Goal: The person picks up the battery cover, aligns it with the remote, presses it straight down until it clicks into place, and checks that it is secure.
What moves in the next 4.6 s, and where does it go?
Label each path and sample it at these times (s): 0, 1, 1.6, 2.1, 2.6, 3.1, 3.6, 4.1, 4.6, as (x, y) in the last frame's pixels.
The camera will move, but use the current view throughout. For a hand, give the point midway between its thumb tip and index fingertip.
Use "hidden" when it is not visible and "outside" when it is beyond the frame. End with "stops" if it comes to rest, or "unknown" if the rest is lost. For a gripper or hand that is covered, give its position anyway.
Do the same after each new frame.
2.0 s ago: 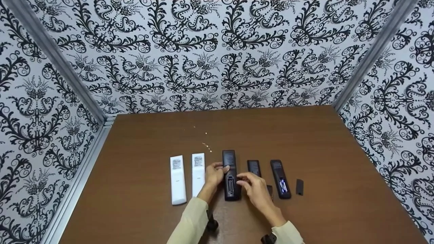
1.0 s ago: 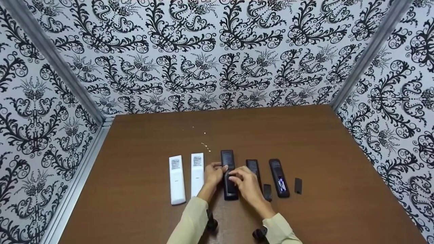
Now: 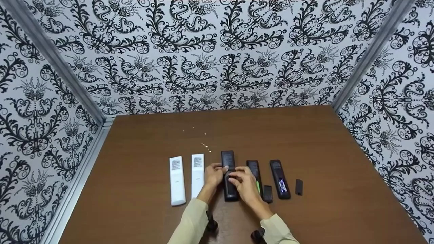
left hand: (226, 167) (226, 168) (226, 168) (226, 168) (227, 168) (228, 170) (225, 170) (235, 166) (247, 166)
right hand: (230, 178) (234, 176) (234, 176) (234, 175) (235, 175) (234, 176) (234, 178) (242, 184) (257, 192)

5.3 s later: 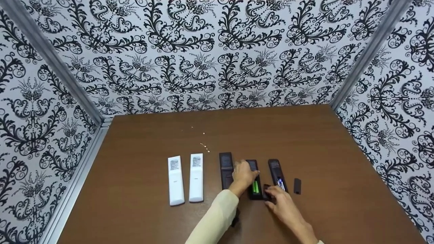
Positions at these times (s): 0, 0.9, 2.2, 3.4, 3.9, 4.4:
wide black battery cover: (267, 192) (267, 191) (265, 189) (256, 188) stops
right hand: (266, 200) (268, 202) (270, 184) (257, 179) (257, 180) (259, 176)

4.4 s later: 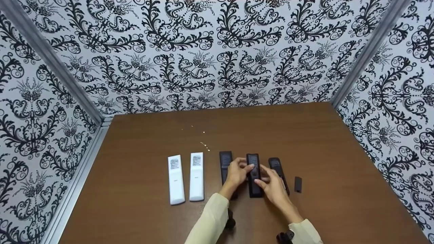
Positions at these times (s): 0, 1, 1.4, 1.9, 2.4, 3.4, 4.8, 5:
left hand: (252, 164) (252, 165) (251, 165) (253, 170) (253, 173) (270, 167) (279, 172) (278, 172)
right hand: (259, 175) (259, 176) (259, 176) (259, 177) (259, 178) (285, 181) (299, 192) (298, 193)

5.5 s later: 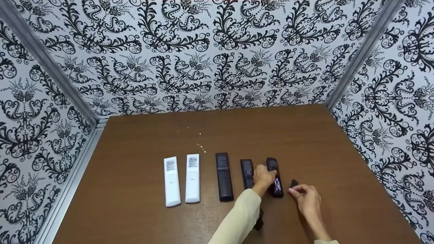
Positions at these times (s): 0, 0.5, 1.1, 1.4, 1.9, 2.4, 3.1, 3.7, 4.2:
narrow black battery cover: (294, 184) (291, 179) (294, 181) (288, 182) (284, 181) (277, 184) stops
right hand: (293, 192) (291, 188) (294, 182) (293, 177) (285, 174) (279, 176) (278, 179) (277, 178) (280, 174)

